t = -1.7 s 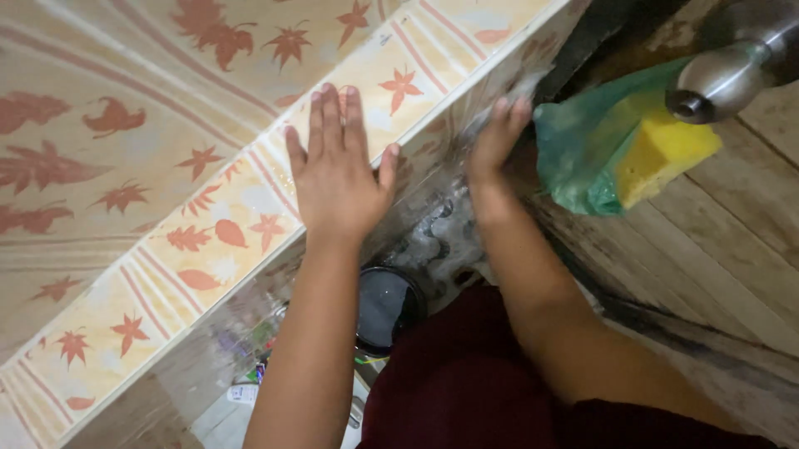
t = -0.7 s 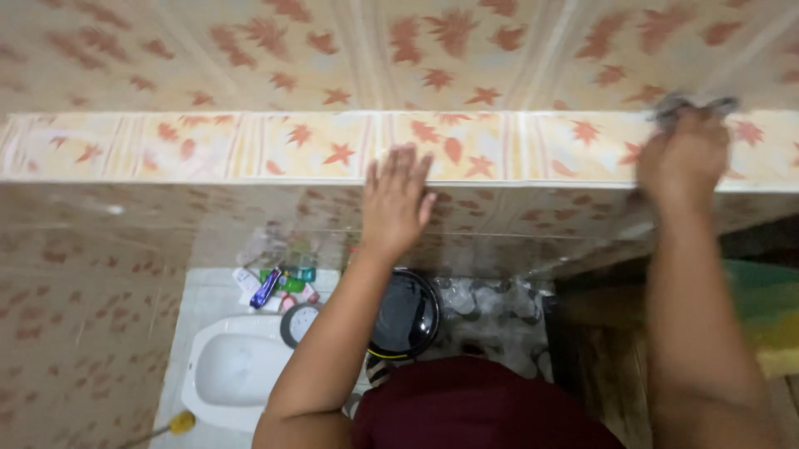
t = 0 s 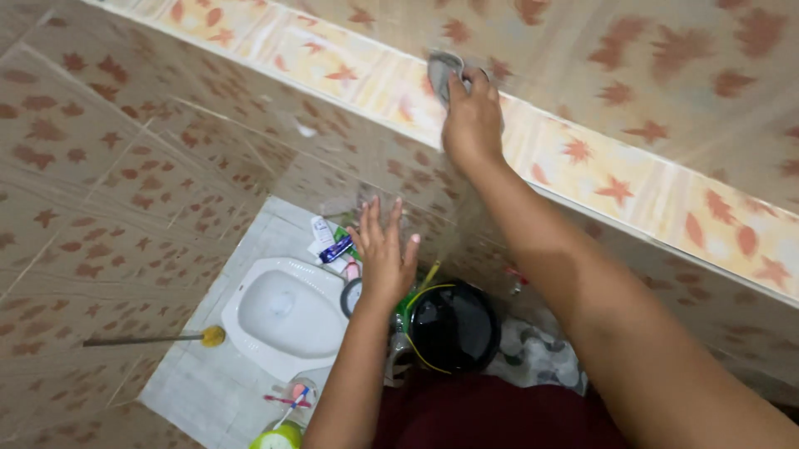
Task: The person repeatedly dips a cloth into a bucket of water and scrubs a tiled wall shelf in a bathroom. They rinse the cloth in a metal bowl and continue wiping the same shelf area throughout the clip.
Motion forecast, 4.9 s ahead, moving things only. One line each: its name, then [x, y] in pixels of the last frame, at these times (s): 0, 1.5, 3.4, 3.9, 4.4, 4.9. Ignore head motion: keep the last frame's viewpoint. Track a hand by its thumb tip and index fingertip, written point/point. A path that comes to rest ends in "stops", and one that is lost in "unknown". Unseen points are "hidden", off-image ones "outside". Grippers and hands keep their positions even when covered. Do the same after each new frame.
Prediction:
grey cleaning cloth: [444, 75] [399, 106] [427, 309] [380, 205] [435, 270] [416, 237]
grey water dipper with handle: [355, 298] [355, 298] [334, 238] [307, 185] [288, 203] [233, 144]
left hand: [417, 238]/[398, 200] [396, 253]/[378, 225] [342, 281]/[335, 279] [315, 220]/[322, 232] [334, 227]/[327, 229] [289, 184]/[270, 177]
right hand: [455, 91]/[454, 74] [434, 115]/[404, 125] [427, 283]/[422, 279] [388, 191]/[372, 194] [435, 244]/[428, 243] [425, 224]/[422, 210]

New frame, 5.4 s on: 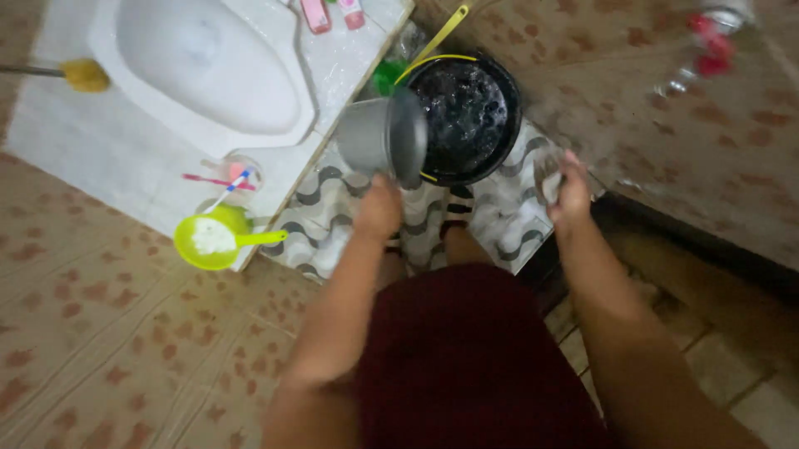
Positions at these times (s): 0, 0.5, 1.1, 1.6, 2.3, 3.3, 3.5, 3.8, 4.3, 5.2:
grey cleaning cloth: [548, 178] [512, 198] [418, 158] [362, 105] [412, 164] outside outside outside outside hidden
grey water dipper with handle: [383, 137] [455, 134] [437, 171] [369, 116] [400, 133] stops
left hand: [396, 190]/[383, 183] [454, 173]/[450, 170] [409, 222]/[401, 220] [348, 146]/[350, 152] [362, 180]/[355, 160] outside outside outside outside outside
right hand: [566, 157]/[562, 149] [519, 195]/[522, 179] [419, 174]/[415, 149] [367, 108]/[367, 96] [460, 172]/[444, 141] outside outside outside outside unknown

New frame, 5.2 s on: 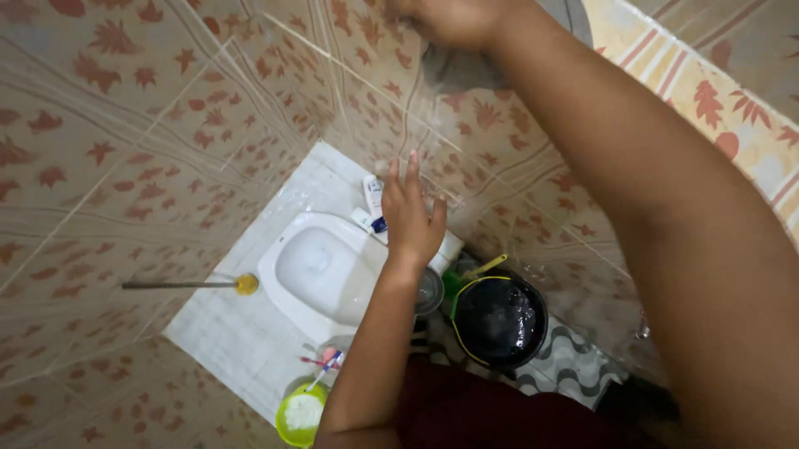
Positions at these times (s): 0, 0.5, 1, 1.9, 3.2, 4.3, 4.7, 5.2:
grey cleaning cloth: hidden hidden [496, 95] hidden [779, 338] [670, 320] [461, 313] [412, 280]
left hand: [442, 202]/[412, 155] [442, 208]/[421, 159] [445, 251]/[429, 204] [470, 253]/[450, 208] [764, 309]/[796, 337] [618, 341]/[602, 300] [417, 295]/[412, 280] [394, 309]/[396, 296]

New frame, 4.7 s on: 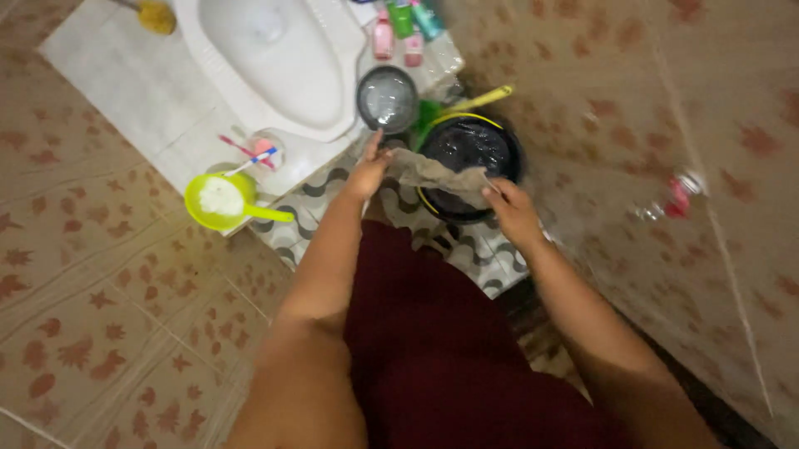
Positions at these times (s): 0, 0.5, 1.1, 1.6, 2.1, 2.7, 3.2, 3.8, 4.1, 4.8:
grey cleaning cloth: [439, 176] [386, 137] [370, 161] [340, 95] [390, 39] [422, 14] [395, 28] outside hidden outside
left hand: [391, 154]/[385, 137] [364, 170]/[367, 155] [360, 177]/[362, 177] [314, 114]/[319, 96] [373, 70]/outside [351, 60]/[334, 31] [399, 17]/[403, 11] [730, 85]/[786, 7] outside unknown
right hand: [488, 192]/[488, 186] [390, 152]/[387, 142] [381, 183]/[381, 166] [401, 111]/[393, 66] [432, 51]/[416, 30] [489, 12]/outside [411, 85]/[411, 50] outside unknown

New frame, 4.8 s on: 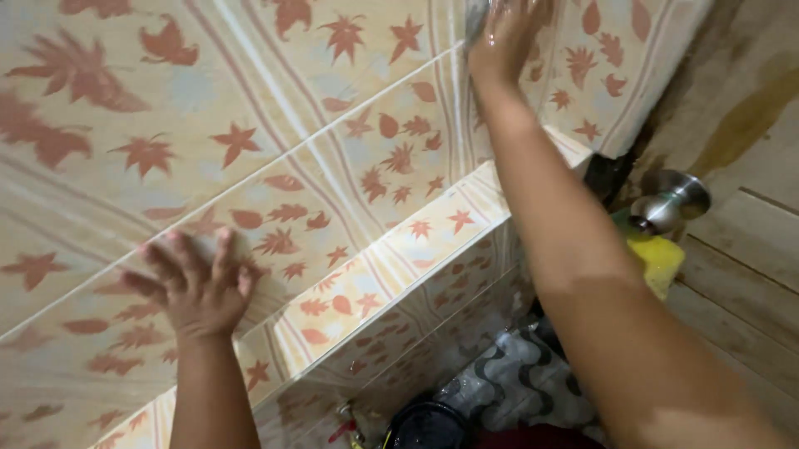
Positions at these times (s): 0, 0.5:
grey cleaning cloth: [481, 19] [345, 84]
right hand: [504, 26]/outside [314, 126]/[344, 80]

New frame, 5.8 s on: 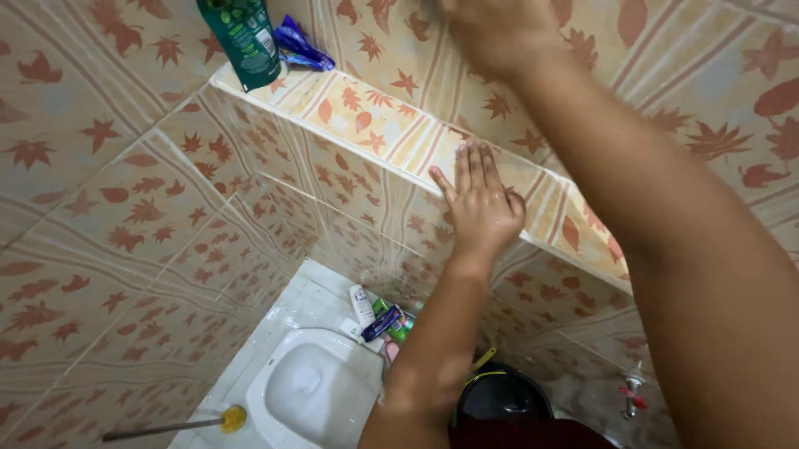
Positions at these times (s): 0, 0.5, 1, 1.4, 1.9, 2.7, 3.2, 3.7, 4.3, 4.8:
grey cleaning cloth: [434, 10] [428, 55] [424, 91] [587, 147] outside outside outside outside outside [736, 234]
left hand: [507, 191]/[479, 147] [510, 191]/[484, 150] [510, 191]/[485, 153] [510, 178]/[492, 154] [500, 184]/[487, 160] [579, 208]/[569, 184] [618, 216]/[614, 192] [618, 218]/[622, 187] [616, 230]/[629, 190] [633, 240]/[642, 194]

